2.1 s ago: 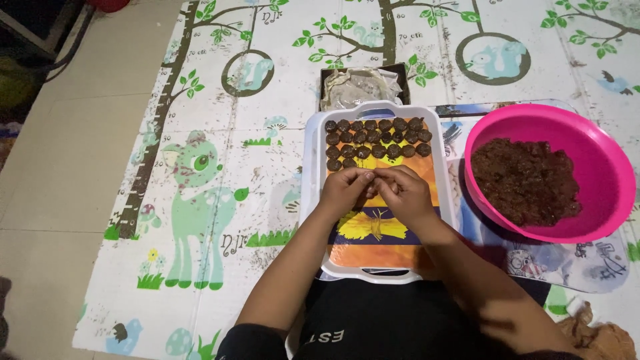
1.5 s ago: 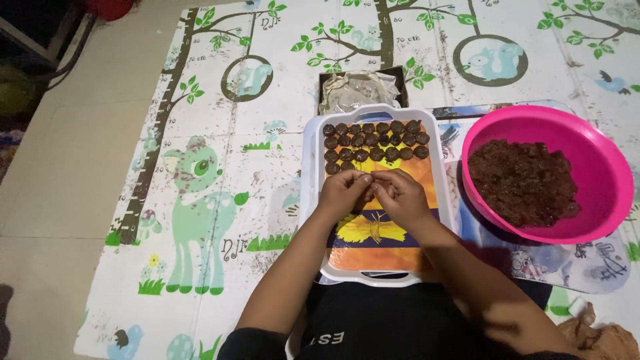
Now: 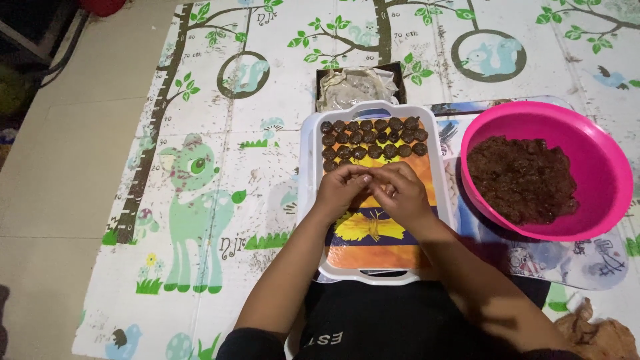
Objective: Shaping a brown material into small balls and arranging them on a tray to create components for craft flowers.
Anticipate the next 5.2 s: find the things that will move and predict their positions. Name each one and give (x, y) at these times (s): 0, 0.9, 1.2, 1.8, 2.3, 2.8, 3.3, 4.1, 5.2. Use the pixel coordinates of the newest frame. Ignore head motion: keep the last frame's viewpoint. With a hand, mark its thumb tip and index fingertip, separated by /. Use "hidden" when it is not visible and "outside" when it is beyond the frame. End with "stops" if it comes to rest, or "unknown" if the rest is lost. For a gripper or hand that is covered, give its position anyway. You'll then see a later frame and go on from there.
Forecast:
left hand: (367, 179)/(366, 172) (363, 181)/(372, 174) (360, 183)/(370, 167) (358, 182)/(367, 166) (365, 191)/(374, 172) (365, 182)/(370, 174) (363, 185)/(371, 164) (370, 185)/(370, 179) (369, 183)/(369, 186)
right hand: (375, 183)/(372, 167) (512, 199)/(521, 181) (531, 197)/(548, 178) (534, 196)/(539, 178) (382, 191)/(380, 182) (381, 188)/(378, 169) (381, 183)/(379, 174) (381, 189)/(378, 176) (375, 196)/(376, 172)

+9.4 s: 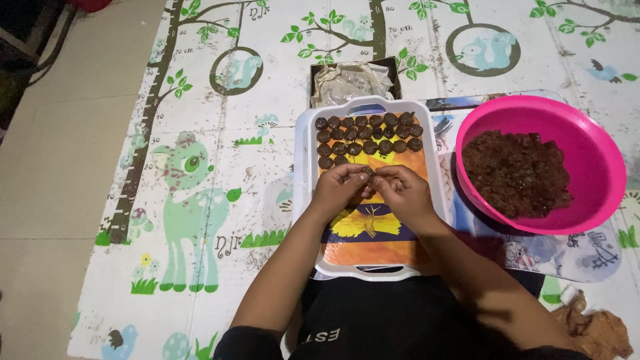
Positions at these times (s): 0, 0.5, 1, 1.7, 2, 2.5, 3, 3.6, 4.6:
small brown paste ball: (368, 173) (370, 179) (369, 180) (369, 177) (370, 174) (368, 178) (368, 175) (359, 192) (355, 164)
left hand: (365, 177)/(366, 169) (368, 178)/(367, 172) (366, 178)/(367, 173) (363, 176)/(369, 172) (367, 179)/(369, 166) (370, 180)/(368, 164) (359, 173)/(359, 159) (302, 154)/(311, 150) (310, 156)/(321, 157)
right hand: (380, 180)/(377, 174) (378, 183)/(375, 174) (378, 181)/(373, 172) (378, 183)/(376, 175) (380, 181)/(377, 171) (376, 183)/(374, 171) (373, 183)/(375, 175) (364, 197)/(360, 192) (362, 170)/(362, 164)

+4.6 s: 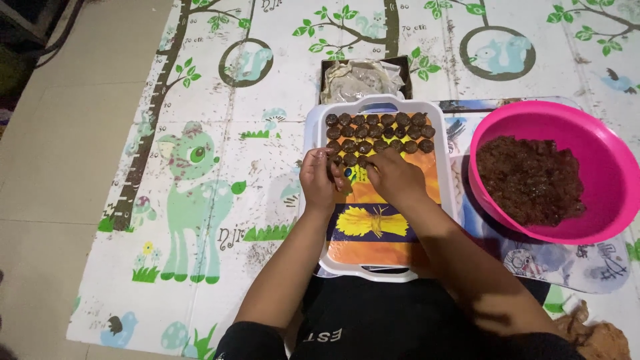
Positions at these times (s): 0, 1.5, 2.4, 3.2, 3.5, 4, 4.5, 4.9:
small brown paste lump: hidden hidden hidden hidden (572, 120) (384, 179) (374, 170) (376, 174)
left hand: (320, 151)/(331, 153) (338, 156)/(344, 158) (340, 159)/(342, 161) (353, 168)/(353, 165) (354, 168)/(355, 164) (367, 174)/(376, 167) stops
right hand: (371, 167)/(371, 161) (439, 211)/(438, 198) (540, 153)/(536, 149) (560, 160)/(559, 149) (570, 133)/(572, 113) (389, 186)/(390, 164) (385, 174)/(387, 158) (381, 180)/(383, 159)

